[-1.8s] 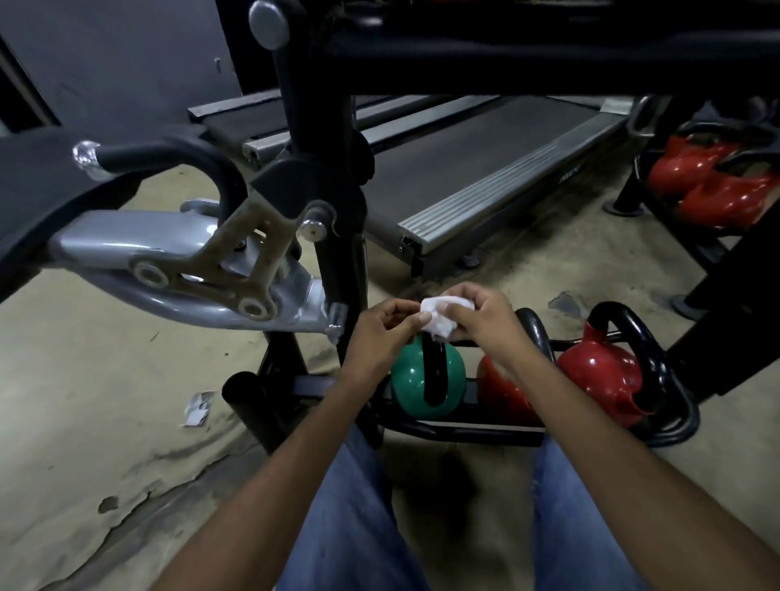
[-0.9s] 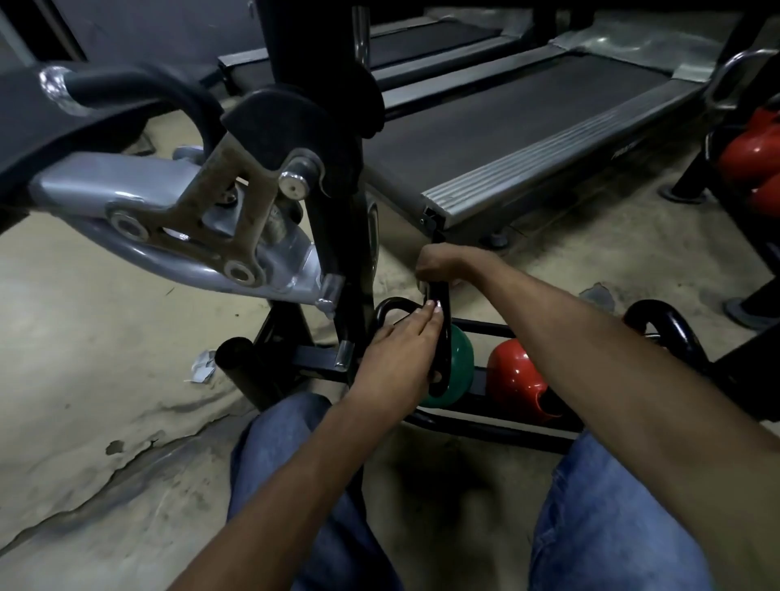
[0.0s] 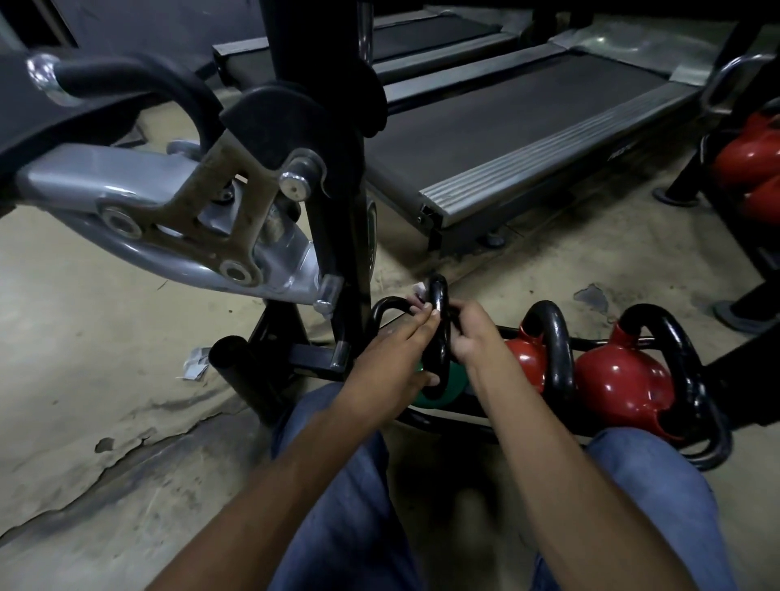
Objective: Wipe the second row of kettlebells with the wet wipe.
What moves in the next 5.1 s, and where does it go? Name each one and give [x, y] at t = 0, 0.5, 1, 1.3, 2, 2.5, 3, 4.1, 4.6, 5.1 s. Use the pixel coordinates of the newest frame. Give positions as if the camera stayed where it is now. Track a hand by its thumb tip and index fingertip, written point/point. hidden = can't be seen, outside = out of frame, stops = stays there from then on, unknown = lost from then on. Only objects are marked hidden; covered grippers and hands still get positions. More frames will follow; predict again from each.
white wet wipe: [420, 291] [429, 281] [437, 271] [437, 294] [419, 275] [452, 299] hidden [451, 308] [423, 323] [421, 322]
left hand: [437, 376]/[439, 304] [435, 371]/[434, 302] [435, 371]/[434, 303] [436, 372]/[435, 304] [435, 372]/[434, 307] [431, 375]/[424, 323] [435, 384]/[425, 323] [429, 389]/[421, 332] [427, 395]/[420, 337] [423, 402]/[422, 343]
right hand: [437, 305]/[417, 297] [414, 287]/[419, 289] [446, 270]/[446, 284] [445, 306]/[435, 301] [418, 286]/[424, 298] [449, 305]/[433, 300] [416, 299]/[433, 306] [450, 317]/[433, 307] [426, 319]/[420, 317] [441, 324]/[416, 323]

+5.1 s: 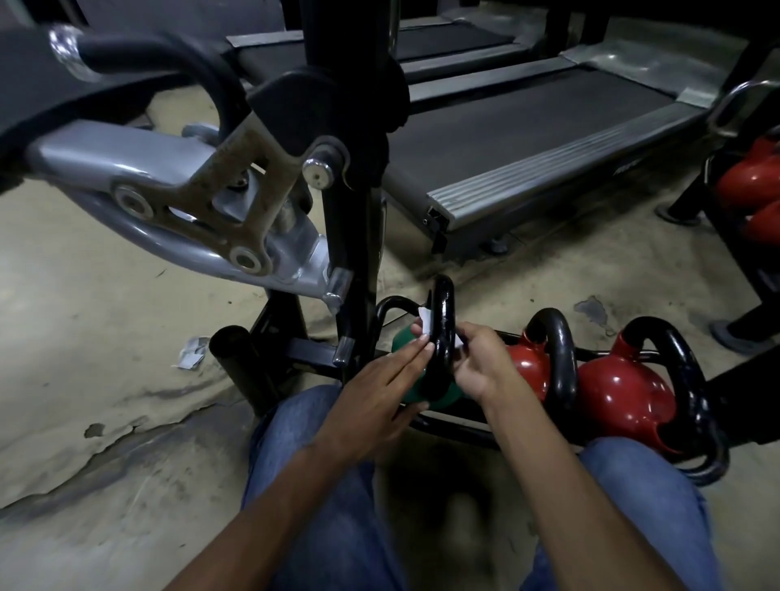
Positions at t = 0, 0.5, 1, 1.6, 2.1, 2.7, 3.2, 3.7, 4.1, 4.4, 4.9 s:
white wet wipe: [427, 322] [441, 322] [458, 323] [455, 343] [433, 324] [425, 336] [444, 307] [456, 354] [448, 359] [449, 366] [450, 378]
left hand: [425, 403]/[428, 343] [425, 405]/[429, 349] [412, 408]/[426, 352] [416, 405]/[424, 354] [428, 414]/[427, 362] [427, 413]/[422, 357] [426, 411]/[429, 366] [418, 397]/[426, 359] [426, 400]/[427, 353] [427, 397]/[425, 359] [424, 399]/[427, 353]
right hand: [446, 325]/[421, 322] [429, 297]/[420, 300] [455, 327]/[435, 319] [456, 347]/[443, 325] [430, 357]/[423, 345] [461, 343]/[441, 334] [415, 353]/[417, 350] [457, 348]/[445, 338] [450, 369]/[448, 359] [413, 363]/[421, 360] [454, 381]/[452, 366]

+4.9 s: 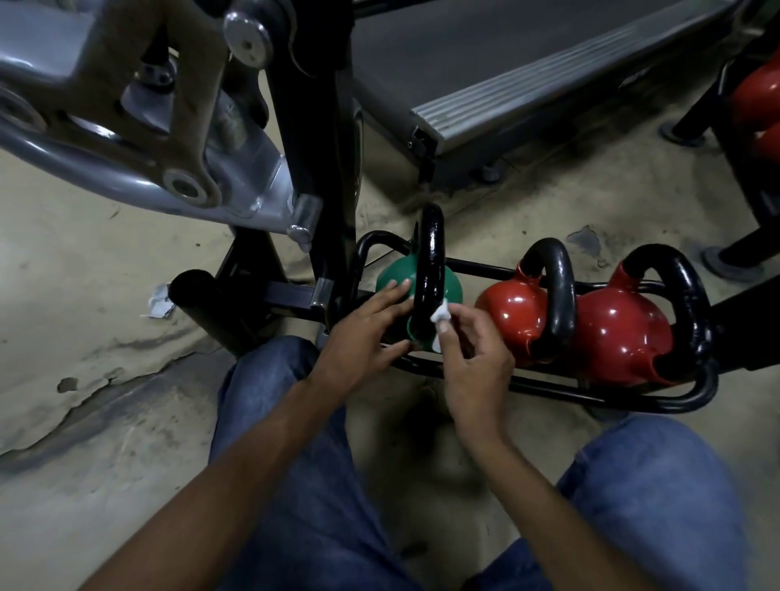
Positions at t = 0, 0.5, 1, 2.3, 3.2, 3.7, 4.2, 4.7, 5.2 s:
white wet wipe: [440, 319] [434, 323] hidden [448, 316] [448, 308] [443, 293] [414, 317] [571, 234] [530, 259]
left hand: [413, 341]/[415, 292] [411, 341]/[414, 294] [405, 343]/[414, 299] [411, 344]/[414, 296] [427, 349]/[415, 295] [424, 343]/[401, 284] [399, 343]/[400, 286] [532, 318]/[536, 261] [554, 344]/[567, 273]
right hand: [445, 322]/[443, 307] [439, 333]/[435, 322] [413, 336]/[417, 328] [447, 313]/[434, 308] [448, 306]/[432, 295] [445, 300]/[438, 285] [431, 341]/[417, 333] [570, 233]/[571, 234] [527, 249]/[526, 262]

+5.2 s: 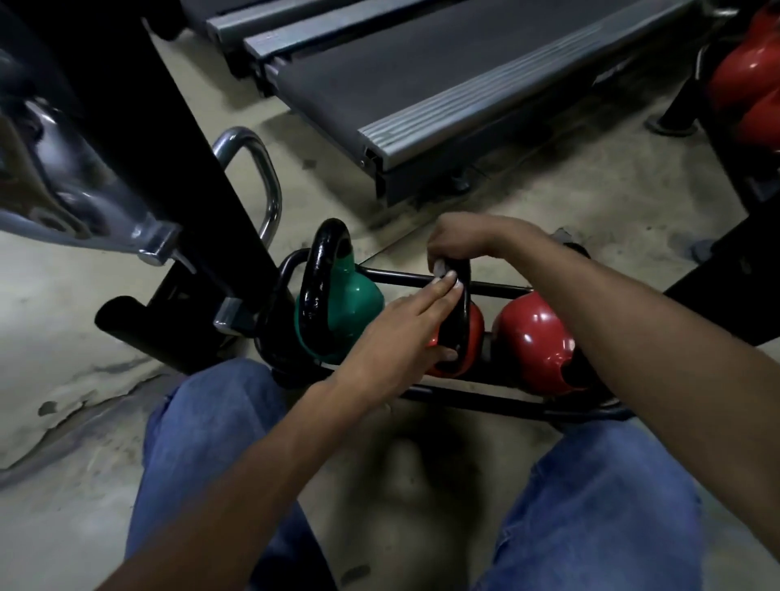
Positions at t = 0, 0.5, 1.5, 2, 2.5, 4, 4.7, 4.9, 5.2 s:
white wet wipe: [440, 267] hidden hidden [451, 244] [445, 273] [438, 270] [437, 252] [451, 279] [476, 291]
left hand: [449, 352]/[457, 279] [453, 354]/[459, 280] [454, 352]/[452, 284] [452, 353]/[450, 283] [455, 355]/[455, 283] [453, 345]/[456, 290] [441, 346]/[445, 309] [442, 349]/[445, 302] [444, 346]/[445, 297]
right hand: [434, 257]/[437, 270] [472, 261]/[468, 268] [438, 257]/[440, 269] [460, 236]/[463, 250] [463, 281]/[445, 277] [460, 286]/[440, 277] [439, 272]/[439, 280] [464, 289]/[455, 268] [475, 276]/[457, 284]

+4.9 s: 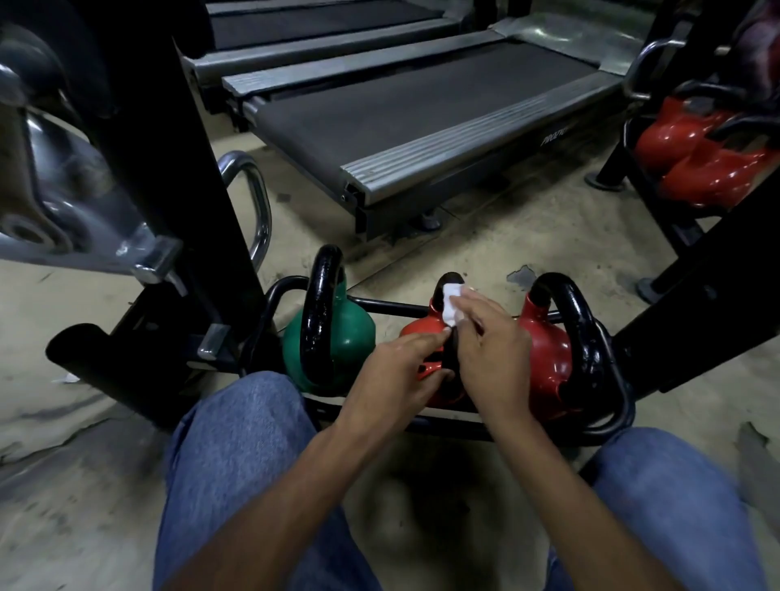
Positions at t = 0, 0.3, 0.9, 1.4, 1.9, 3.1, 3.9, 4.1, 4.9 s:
white wet wipe: [453, 303] [475, 315] [469, 291] [453, 305] [438, 318] [470, 335] [444, 333] [449, 341] [469, 378]
left hand: [447, 373]/[448, 325] [449, 370]/[448, 321] [452, 373]/[448, 311] [449, 392]/[444, 373] [449, 393]/[452, 362] [440, 394]/[452, 369] [441, 396]/[438, 345] [438, 401]/[439, 360] [432, 396]/[444, 351]
right hand: [467, 312]/[457, 292] [474, 301]/[456, 309] [469, 294]/[454, 281] [428, 326]/[447, 324] [469, 309]/[445, 314] [484, 321]/[467, 314] [452, 325]/[443, 310] [429, 367]/[428, 362] [477, 369]/[450, 364]

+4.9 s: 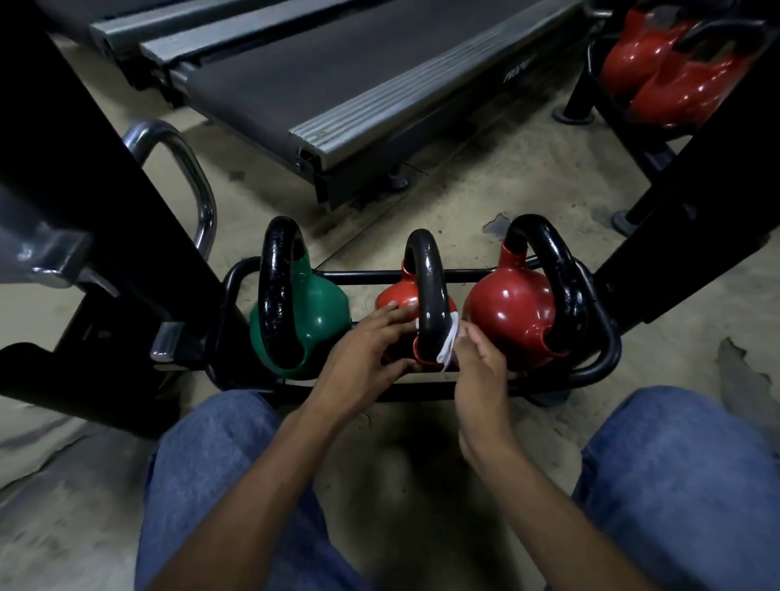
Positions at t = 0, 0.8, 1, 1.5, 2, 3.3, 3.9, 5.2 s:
white wet wipe: [450, 339] [421, 358] [414, 363] [453, 335] [443, 356] [435, 368] [419, 303] [419, 279]
left hand: [415, 363]/[422, 314] [411, 363]/[418, 323] [405, 365]/[418, 320] [410, 365]/[418, 313] [415, 361]/[424, 311] [419, 369]/[417, 314] [422, 367]/[416, 305] [445, 359]/[441, 311]
right hand: [457, 328]/[428, 327] [407, 350]/[426, 339] [423, 349]/[419, 341] [455, 330]/[440, 314] [442, 357]/[446, 340] [446, 351]/[446, 355] [444, 289]/[417, 296] [430, 287]/[410, 289]

